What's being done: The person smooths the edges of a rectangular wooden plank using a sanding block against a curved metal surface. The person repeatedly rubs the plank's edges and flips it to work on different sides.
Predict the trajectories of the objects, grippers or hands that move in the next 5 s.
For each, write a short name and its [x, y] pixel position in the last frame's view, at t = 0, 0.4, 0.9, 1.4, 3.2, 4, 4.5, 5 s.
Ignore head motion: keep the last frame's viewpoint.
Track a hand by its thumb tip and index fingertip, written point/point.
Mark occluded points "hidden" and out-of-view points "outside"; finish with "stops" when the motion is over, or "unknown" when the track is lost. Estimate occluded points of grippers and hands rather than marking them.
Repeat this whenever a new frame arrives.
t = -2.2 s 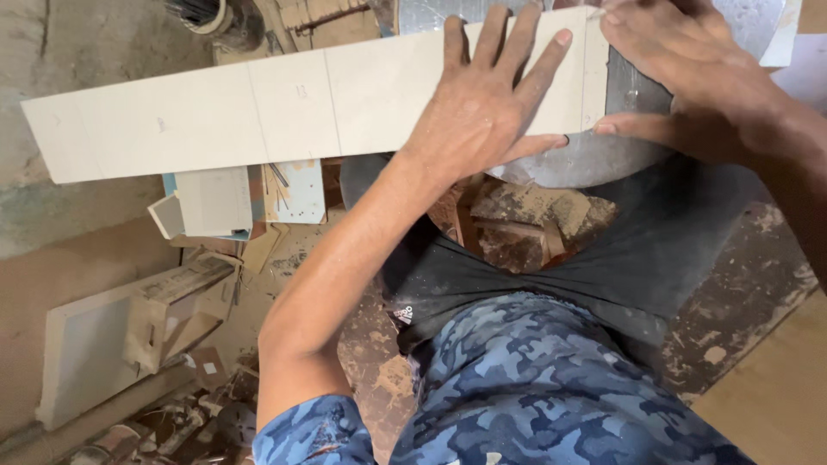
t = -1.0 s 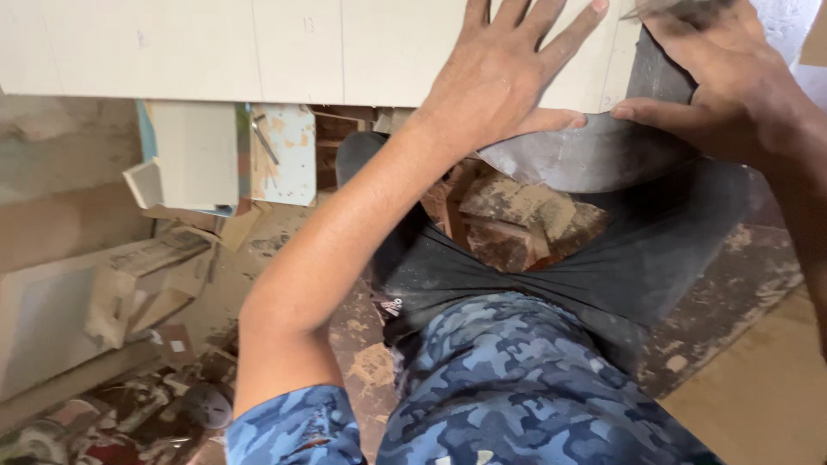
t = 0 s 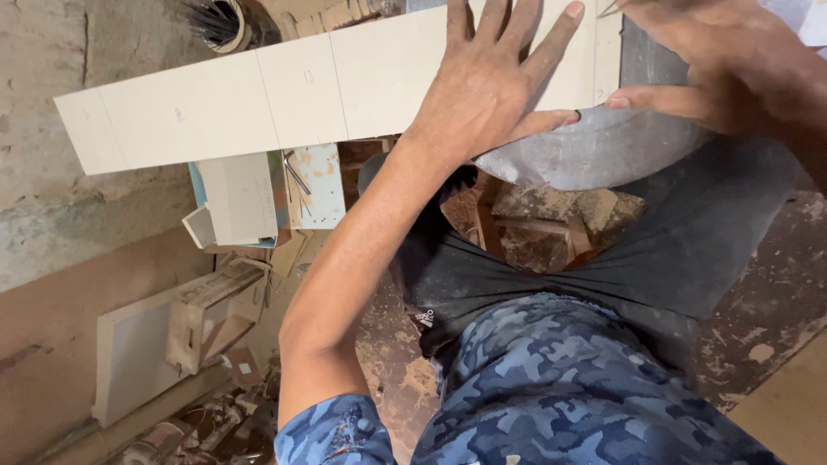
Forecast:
long white wooden plank: [342, 84] [334, 74] [333, 74] [332, 70] [332, 58] [325, 55] [325, 52] [274, 103]
right hand: [621, 108]/[623, 9] [618, 101]/[625, 9] [621, 92]/[654, 8] [623, 104]/[629, 24] [657, 80]/[632, 52] [641, 64]/[635, 38] [663, 67]/[645, 41] [673, 99]/outside

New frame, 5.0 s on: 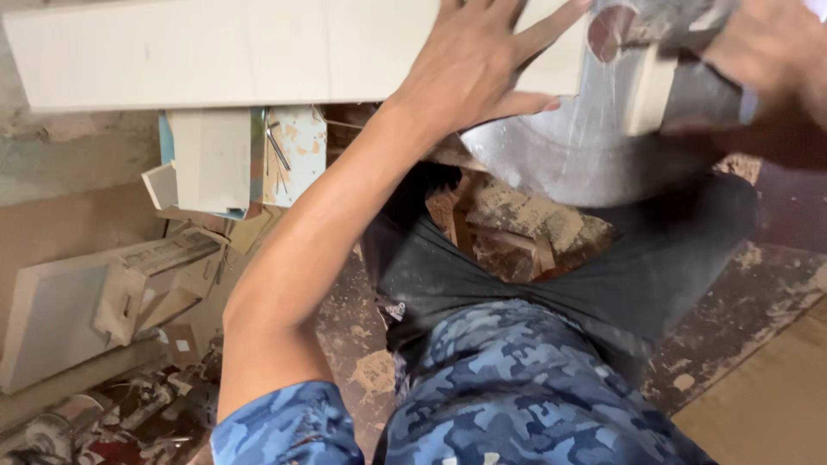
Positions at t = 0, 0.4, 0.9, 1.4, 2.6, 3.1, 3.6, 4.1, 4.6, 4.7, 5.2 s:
long white wooden plank: [310, 49] [360, 264] [385, 335] [366, 352] [323, 212] [366, 185] [411, 151] [416, 133] stops
narrow white wood strip: [650, 90] [625, 166] [360, 177] hidden hidden hidden hidden hidden hidden hidden hidden
left hand: [551, 105]/outside [467, 248]/[440, 168] [441, 320]/[385, 284] [414, 359]/[367, 304] unknown
right hand: [674, 126]/[681, 34] [608, 175]/[644, 122] [349, 159]/[348, 144] [294, 190]/[302, 188] [381, 292]/[362, 238] [640, 254]/[651, 233] [691, 151]/[706, 129] [700, 141]/[691, 115] [705, 132]/[688, 133] [704, 127]/[687, 131] [705, 123]/[691, 119]

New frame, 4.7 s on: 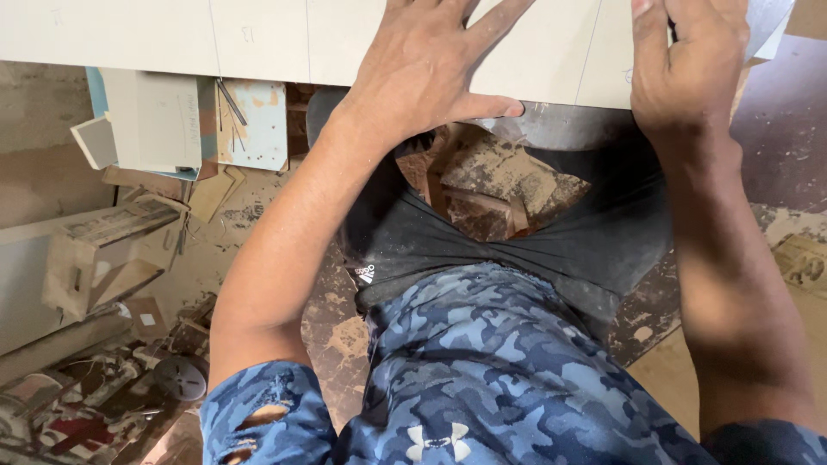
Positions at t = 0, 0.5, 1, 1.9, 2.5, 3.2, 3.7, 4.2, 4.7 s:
long white wooden plank: [355, 35] [349, 30] [348, 30] [349, 26] [357, 20] [348, 25] [344, 16] stops
right hand: [661, 15]/[643, 21] [661, 8]/[647, 5] [661, 8]/outside [664, 8]/[650, 3] outside outside outside outside outside

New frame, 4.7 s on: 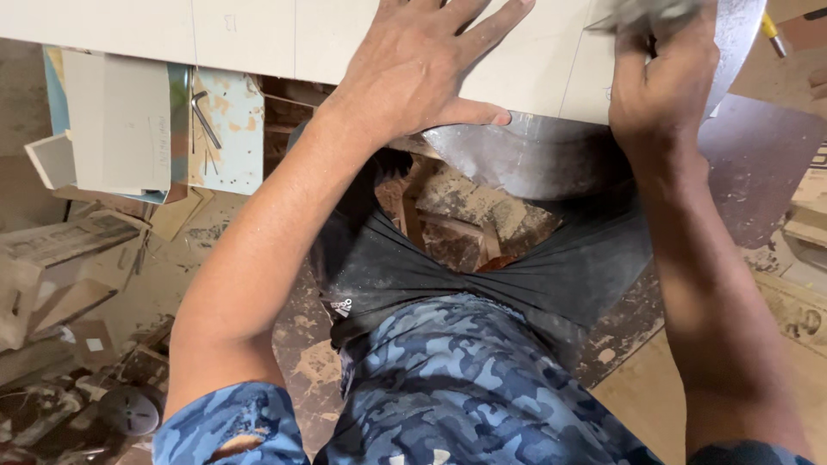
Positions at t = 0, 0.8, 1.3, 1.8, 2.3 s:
long white wooden plank: [336, 32] [328, 36] [320, 27] [309, 17] [315, 18]
right hand: [640, 30]/[634, 27] [635, 18]/[634, 37] [642, 26]/[634, 26] [628, 20]/[626, 10] [644, 12]/outside

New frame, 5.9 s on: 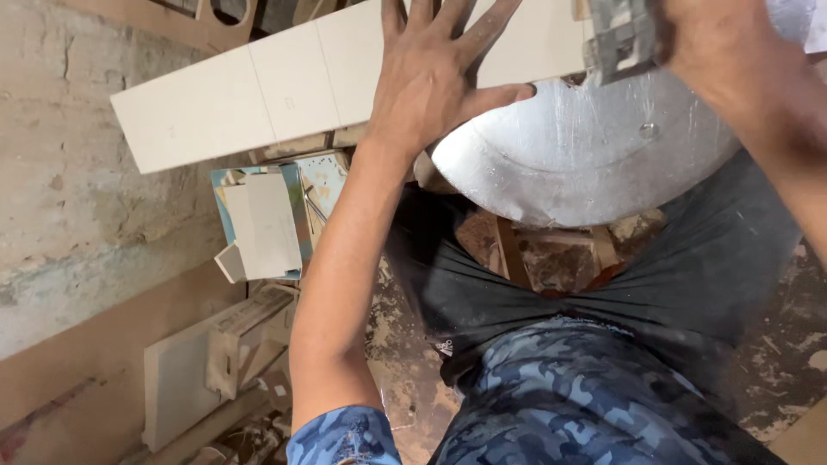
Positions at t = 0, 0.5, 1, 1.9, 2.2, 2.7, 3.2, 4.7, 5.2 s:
long white wooden plank: [355, 67] [347, 59] [317, 264] [362, 313] [424, 237] [511, 101] [603, 32] [593, 13] [587, 19]
left hand: [526, 96]/outside [518, 74]/[490, 10] [401, 226]/[360, 171] [404, 274]/[349, 245] [461, 246]/[406, 197] [554, 159]/[556, 50] [578, 111]/outside [574, 94]/outside [565, 99]/outside

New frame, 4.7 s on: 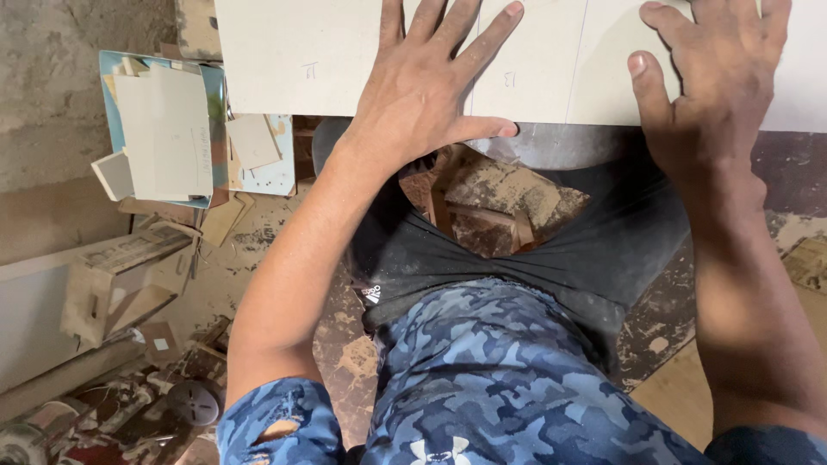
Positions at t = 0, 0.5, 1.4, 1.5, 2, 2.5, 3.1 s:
long white wooden plank: [543, 58] [536, 63] [533, 56] [534, 59] [536, 52] [533, 55] [528, 50]
right hand: [658, 76]/[660, 42] [640, 75]/[645, 33] [644, 58]/[642, 25] [644, 58]/[643, 26] [650, 59]/[647, 24] [648, 57]/[647, 19] [646, 47]/[649, 12]

